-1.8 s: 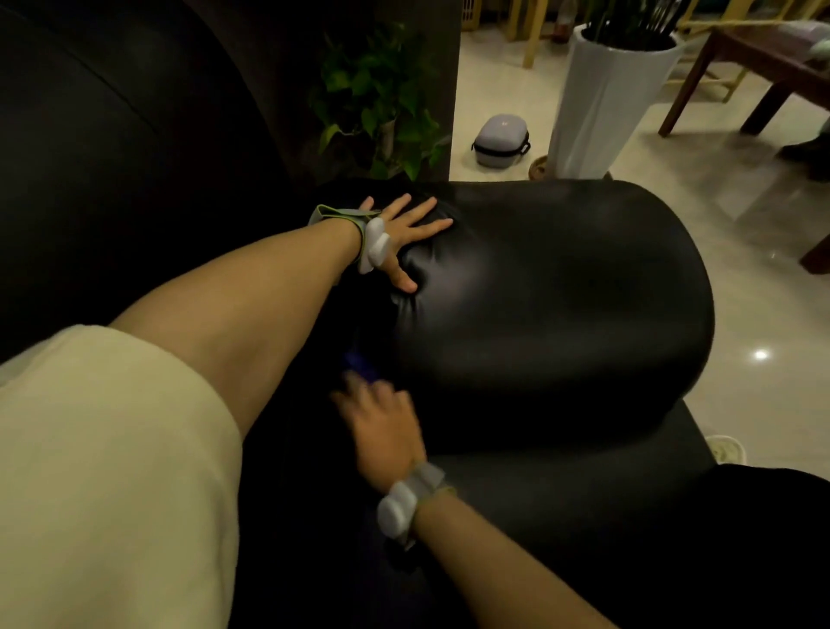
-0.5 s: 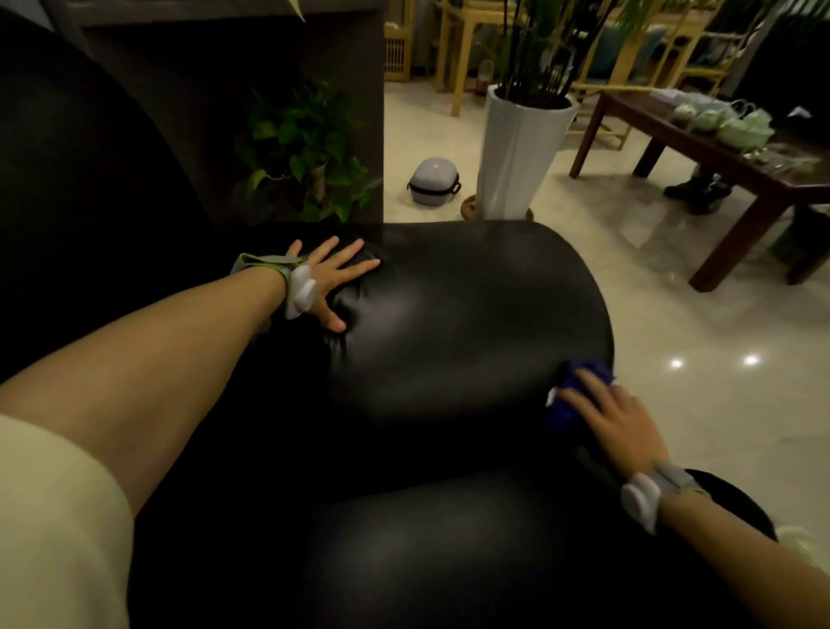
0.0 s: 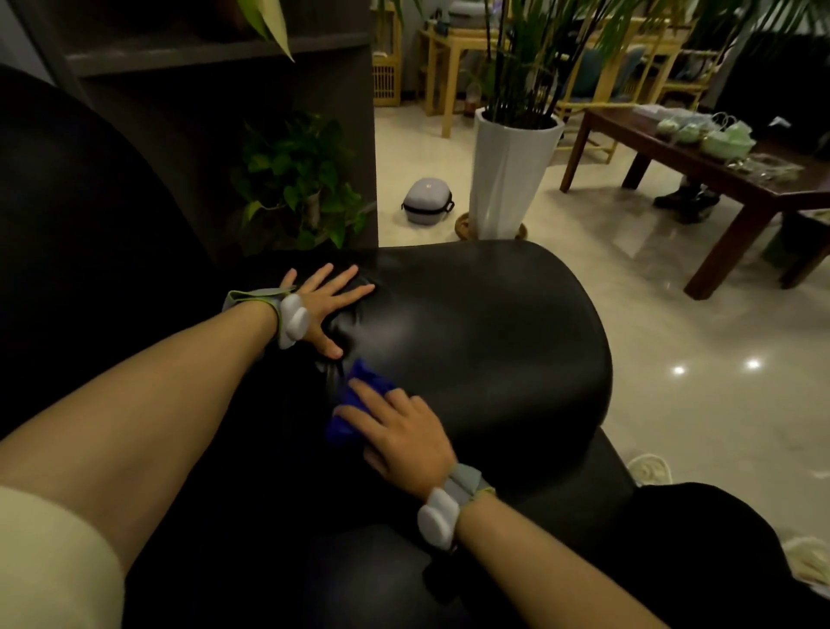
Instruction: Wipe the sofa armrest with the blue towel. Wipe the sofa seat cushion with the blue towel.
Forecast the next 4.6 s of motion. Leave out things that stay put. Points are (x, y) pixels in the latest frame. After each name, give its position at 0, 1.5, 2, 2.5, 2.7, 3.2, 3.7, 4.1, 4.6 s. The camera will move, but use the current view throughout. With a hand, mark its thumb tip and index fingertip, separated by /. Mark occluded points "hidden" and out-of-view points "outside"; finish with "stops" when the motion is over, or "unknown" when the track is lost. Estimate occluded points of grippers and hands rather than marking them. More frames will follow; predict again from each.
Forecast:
blue towel: (358, 401) (472, 413) (463, 548) (454, 534) (456, 531) (629, 512) (495, 540) (550, 497) (604, 481)
left hand: (344, 362)/(370, 282) (374, 448)/(359, 385) (420, 568)/(348, 523) (421, 569)/(342, 529) (424, 573)/(349, 527) (413, 604)/(378, 546) (413, 613)/(378, 553) stops
right hand: (368, 463)/(344, 410) (475, 440)/(458, 395) (469, 546)/(450, 506) (458, 538)/(446, 499) (462, 539)/(454, 494) (629, 528)/(629, 503) (506, 573)/(500, 506) (540, 530)/(545, 483) (594, 504)/(608, 470)

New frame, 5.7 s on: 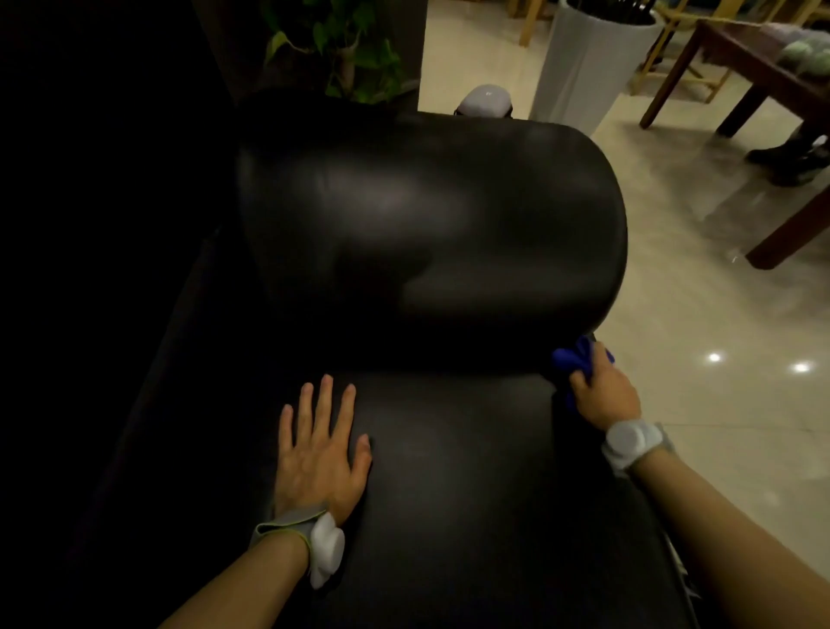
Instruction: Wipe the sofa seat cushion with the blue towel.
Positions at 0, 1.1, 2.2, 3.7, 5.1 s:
blue towel: (577, 359) (522, 396) (532, 404) (338, 387) (475, 408)
left hand: (362, 435)/(346, 390) (365, 436)/(349, 388) (349, 471)/(301, 397) (350, 528)/(303, 437) (344, 532)/(295, 421)
right hand: (574, 378)/(586, 351) (527, 429)/(534, 377) (528, 427)/(550, 390) (348, 405)/(344, 365) (485, 426)/(504, 378)

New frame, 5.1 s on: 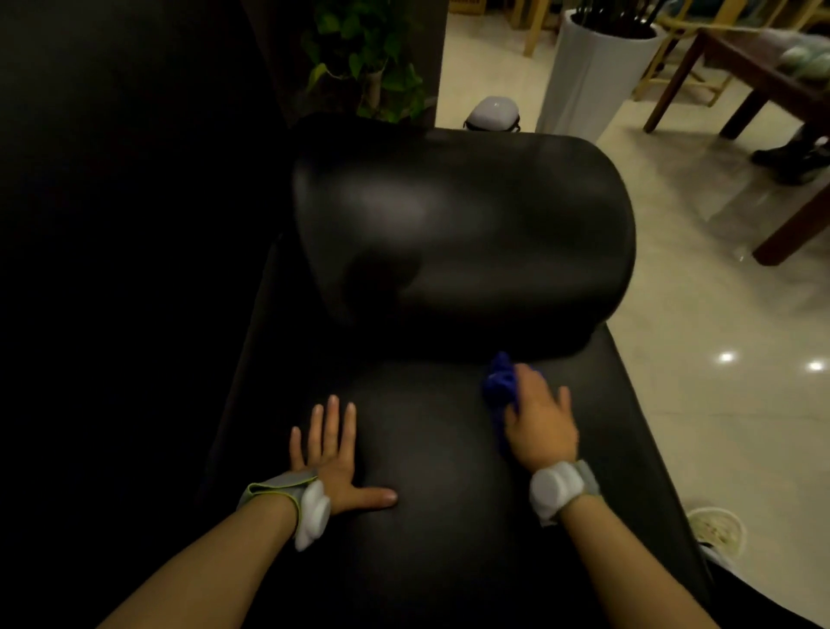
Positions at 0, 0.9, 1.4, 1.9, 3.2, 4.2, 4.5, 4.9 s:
blue towel: (503, 388) (539, 442) (638, 453) (620, 428) (656, 449) (598, 464) (506, 461) (554, 451)
left hand: (396, 494)/(346, 403) (395, 494)/(346, 401) (512, 528)/(489, 440) (544, 559)/(481, 438) (544, 552)/(478, 438) (519, 556)/(491, 444) (437, 521)/(410, 431) (391, 568)/(343, 445)
right hand: (513, 403)/(528, 361) (536, 473)/(545, 419) (628, 473)/(650, 449) (618, 449)/(630, 414) (654, 470)/(665, 438) (605, 491)/(607, 441) (512, 485)/(515, 431) (554, 474)/(563, 426)

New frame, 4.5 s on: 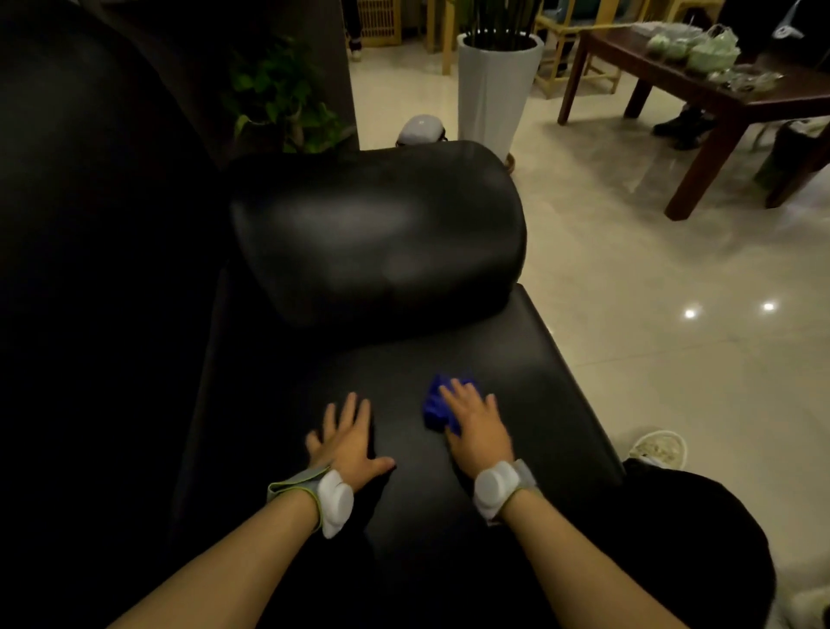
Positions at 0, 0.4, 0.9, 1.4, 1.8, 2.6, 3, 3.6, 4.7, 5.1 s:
blue towel: (444, 403) (482, 389) (367, 457) (412, 415) (430, 391) (431, 380) (409, 405) (413, 457) (307, 393) (301, 466)
left hand: (394, 461)/(363, 397) (362, 507)/(310, 420) (364, 507)/(317, 420) (369, 509)/(318, 417) (367, 507)/(315, 416) (368, 504)/(319, 417) (366, 505)/(319, 418) (362, 499)/(306, 429) (334, 560)/(335, 537) (335, 561)/(334, 539)
right hand: (451, 421)/(446, 378) (484, 406)/(486, 368) (387, 479)/(362, 434) (418, 436)/(413, 389) (440, 407)/(437, 364) (434, 397)/(437, 359) (424, 424)/(408, 383) (429, 476)/(413, 426) (315, 412)/(305, 379) (320, 474)/(288, 448)

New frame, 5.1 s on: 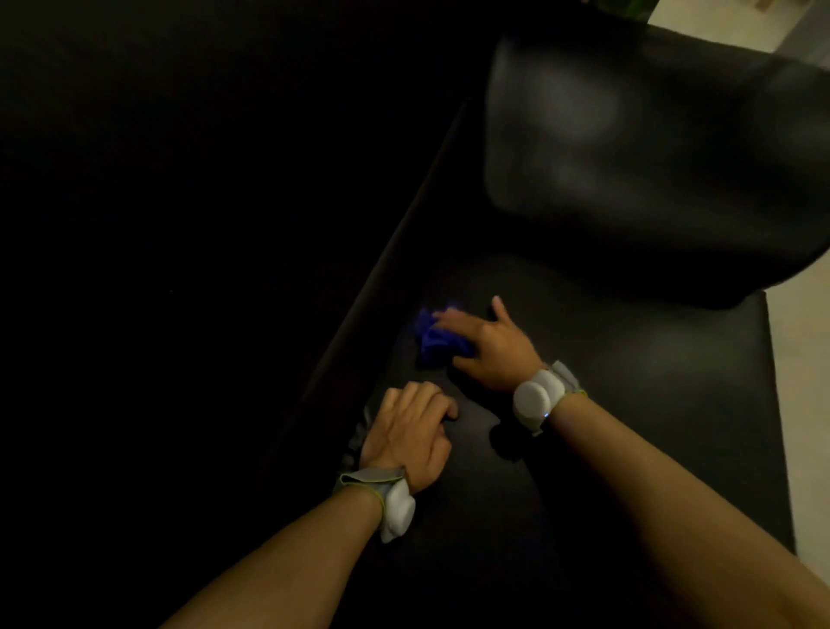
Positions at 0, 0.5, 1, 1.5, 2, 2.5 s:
blue towel: (441, 336) (483, 357) (507, 395) (527, 446) (649, 456) (769, 495)
left hand: (442, 435)/(448, 417) (439, 434)/(447, 417) (441, 429)/(451, 409) (449, 425)/(457, 401) (459, 483)/(491, 381) (460, 481)/(488, 382)
right hand: (455, 354)/(437, 313) (492, 382)/(482, 335) (514, 424)/(511, 369) (536, 482)/(537, 418) (627, 482)/(662, 437) (743, 508)/(769, 485)

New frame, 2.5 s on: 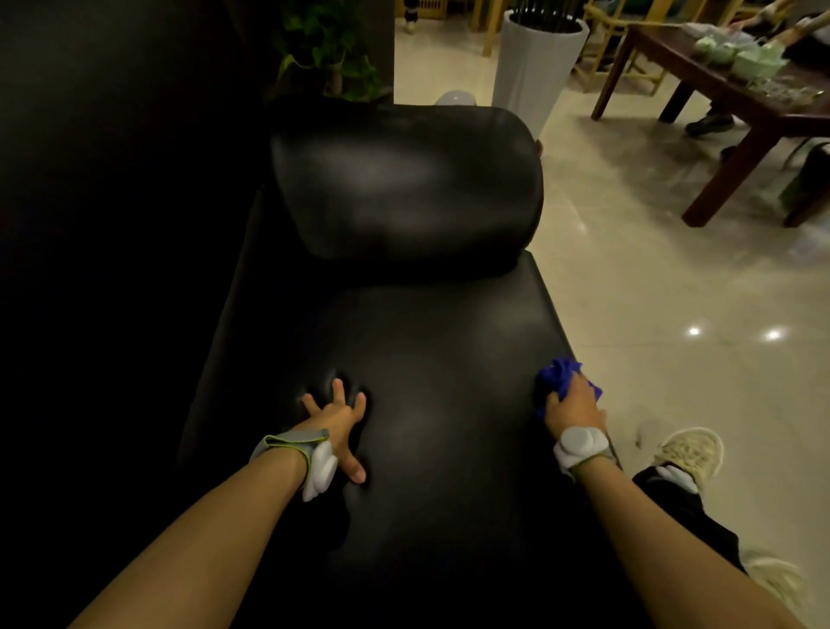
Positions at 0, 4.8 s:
blue towel: (563, 381) (423, 420)
right hand: (552, 398)/(563, 375) (440, 443)/(431, 393)

